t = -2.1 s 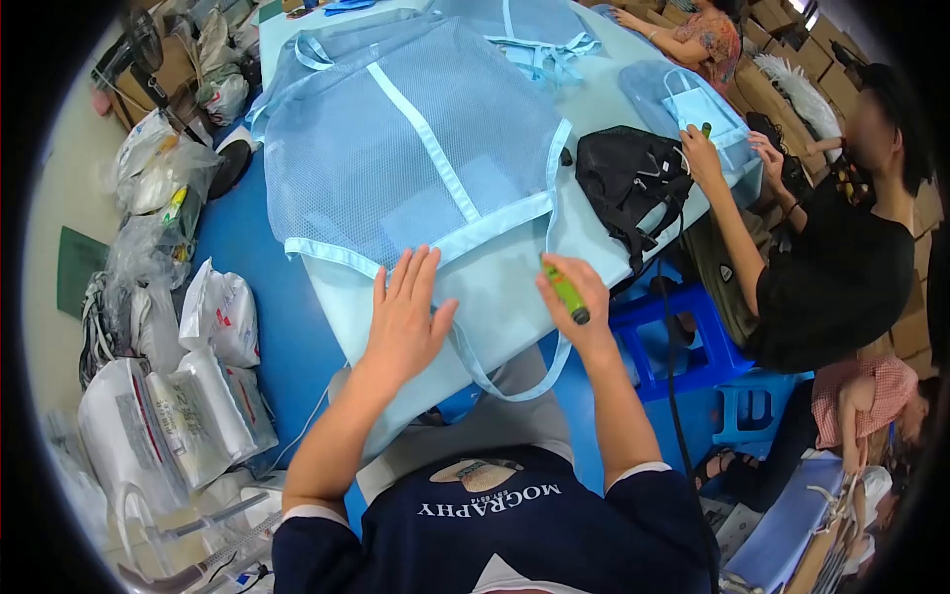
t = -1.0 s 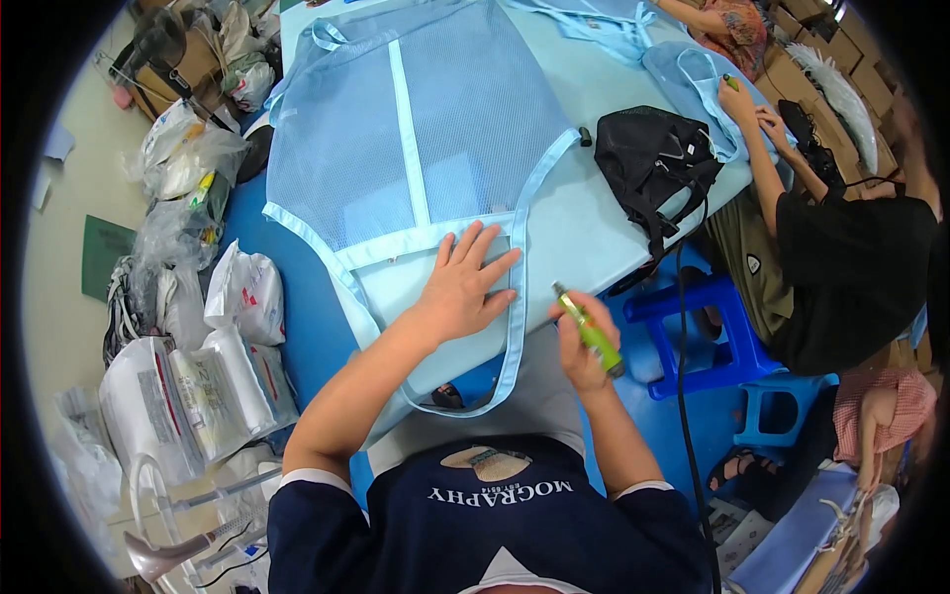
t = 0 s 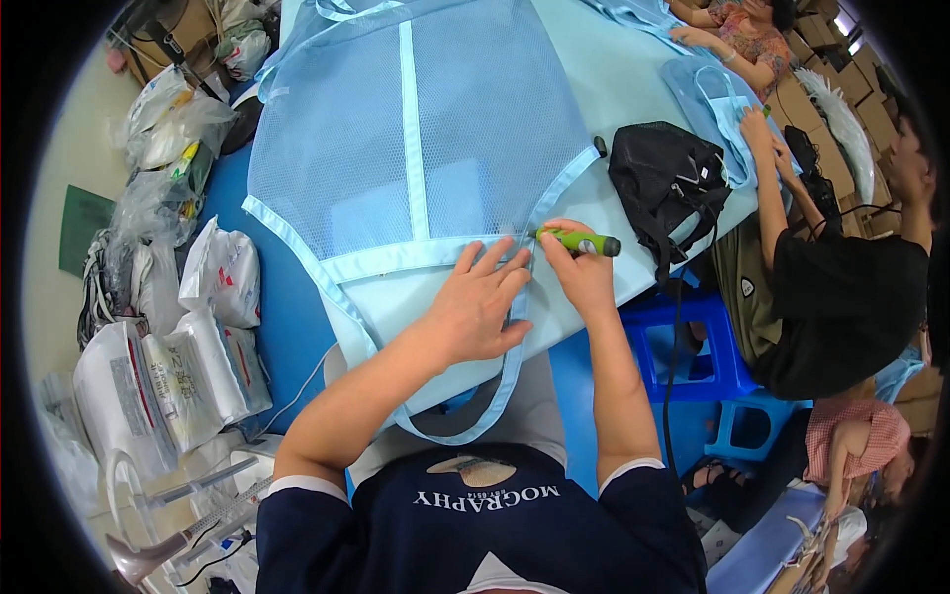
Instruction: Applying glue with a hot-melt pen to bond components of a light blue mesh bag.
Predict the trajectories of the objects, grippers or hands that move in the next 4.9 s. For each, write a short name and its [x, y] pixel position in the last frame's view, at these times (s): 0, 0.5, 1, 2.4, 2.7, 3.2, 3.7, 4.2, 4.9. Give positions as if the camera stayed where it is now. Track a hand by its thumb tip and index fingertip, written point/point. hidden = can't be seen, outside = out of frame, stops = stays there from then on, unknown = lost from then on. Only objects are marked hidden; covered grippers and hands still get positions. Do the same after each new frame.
green hot-melt pen: [577, 241] [573, 236] [574, 234] [561, 228] [567, 227] [571, 227] [592, 229] [573, 229] [573, 237]
right hand: [544, 238]/[548, 228] [544, 237]/[546, 226] [543, 235]/[545, 225] [533, 230]/[535, 224] [535, 230]/[539, 225] [539, 232]/[542, 229] [562, 218]/[561, 215] [542, 230]/[546, 226] [542, 237]/[544, 229]

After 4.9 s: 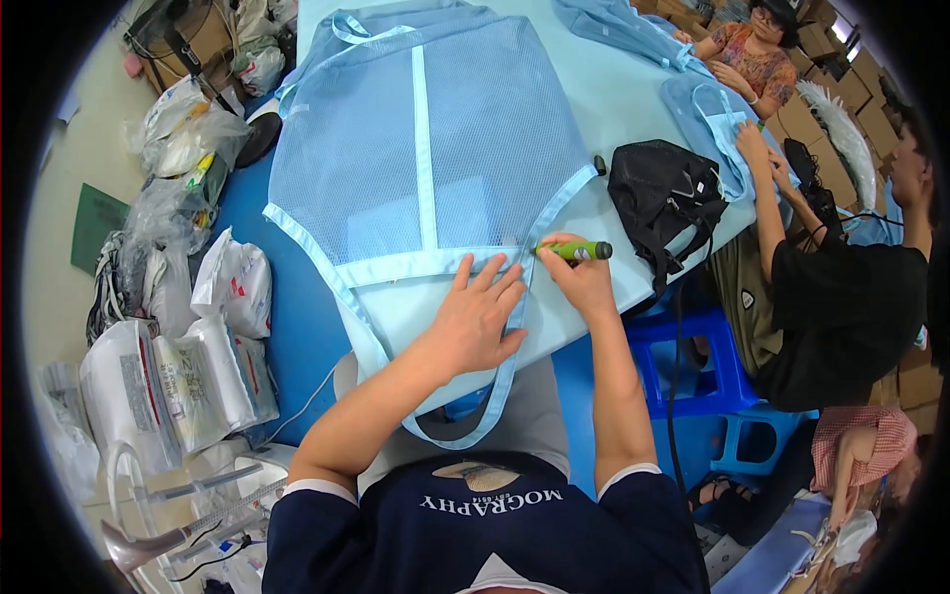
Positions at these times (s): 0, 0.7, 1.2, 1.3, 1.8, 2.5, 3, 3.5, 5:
green hot-melt pen: [574, 251] [571, 244] [611, 274] [605, 326] [522, 387] [615, 235] [580, 269] [596, 272] [611, 262]
light blue mesh bag: [423, 148] [423, 148] [423, 148] [423, 148] [410, 152] [423, 163] [435, 164] stops
left hand: [519, 332]/[521, 287] [518, 332]/[521, 286] [437, 298]/[445, 274] [363, 307]/[370, 288] [336, 297]/[343, 271] [362, 229]/[364, 237] [358, 235]/[353, 234] [497, 264]/[514, 224] unknown
right hand: [545, 251]/[547, 244] [541, 249]/[545, 238] [586, 258]/[599, 235] [589, 296]/[606, 272] [515, 372]/[504, 366] [593, 211]/[614, 192] [556, 247]/[575, 233] [566, 259]/[585, 236] [579, 261]/[579, 247]

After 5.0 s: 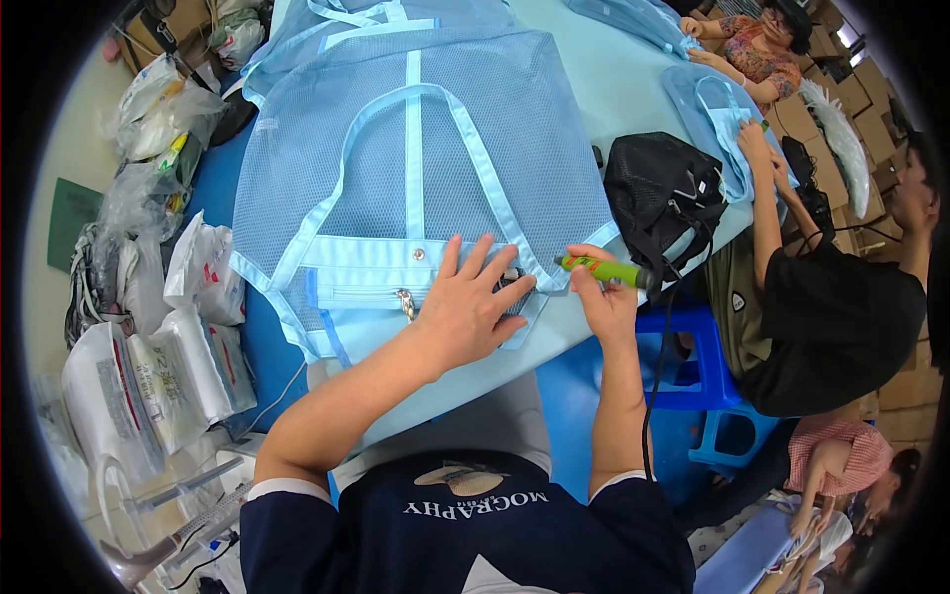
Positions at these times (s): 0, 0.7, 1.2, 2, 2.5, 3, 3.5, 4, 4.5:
green hot-melt pen: [606, 270] [582, 258] [579, 265] [579, 262] [579, 258] [580, 258] [578, 254] [580, 253] [582, 242]
right hand: [571, 268]/[571, 251] [550, 263]/[546, 255] [548, 266]/[545, 257] [546, 266]/[546, 254] [546, 262]/[544, 255] [543, 266]/[541, 259] [544, 260]/[543, 254] [545, 258]/[546, 253] [542, 246]/[551, 249]

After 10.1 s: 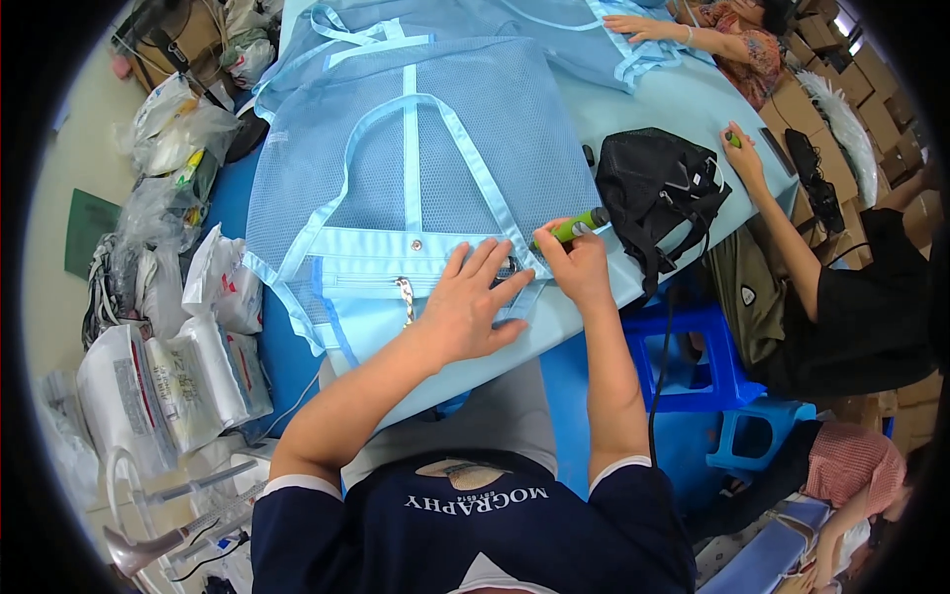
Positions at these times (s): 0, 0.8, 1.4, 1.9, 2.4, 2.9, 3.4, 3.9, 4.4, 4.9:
green hot-melt pen: [572, 229] [577, 235] [580, 235] [575, 236] [574, 234] [574, 233] [581, 240] [601, 232] [533, 278] [430, 256]
right hand: [540, 235]/[543, 237] [542, 238]/[547, 239] [544, 237]/[549, 238] [542, 238]/[544, 239] [539, 244]/[544, 242] [540, 240]/[543, 242] [549, 237]/[552, 240] [567, 226]/[571, 215] [494, 257]/[503, 230] [405, 239]/[402, 213]

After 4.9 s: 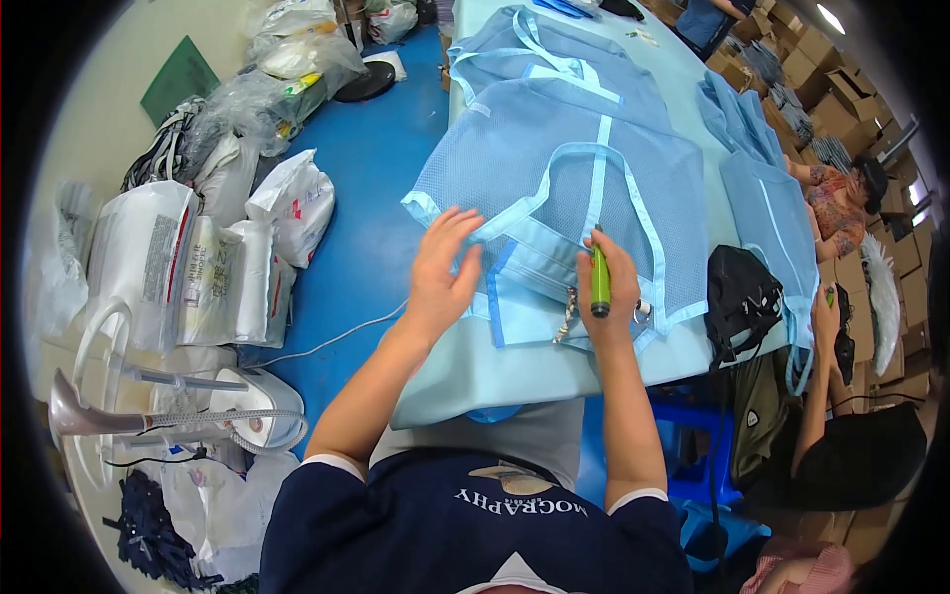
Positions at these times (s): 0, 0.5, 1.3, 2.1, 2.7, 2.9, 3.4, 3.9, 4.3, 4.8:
green hot-melt pen: [600, 278] [577, 272] [568, 278] [571, 274] [568, 269] [563, 272] [562, 267] stops
left hand: [474, 248]/[477, 220] [520, 282]/[512, 258] [532, 323]/[516, 289] stops
right hand: [581, 255]/[596, 234] [547, 254]/[554, 233] [534, 278]/[539, 273] [537, 274]/[540, 274] [533, 270]/[539, 267] [527, 275]/[533, 268] [529, 268]/[532, 268] stops

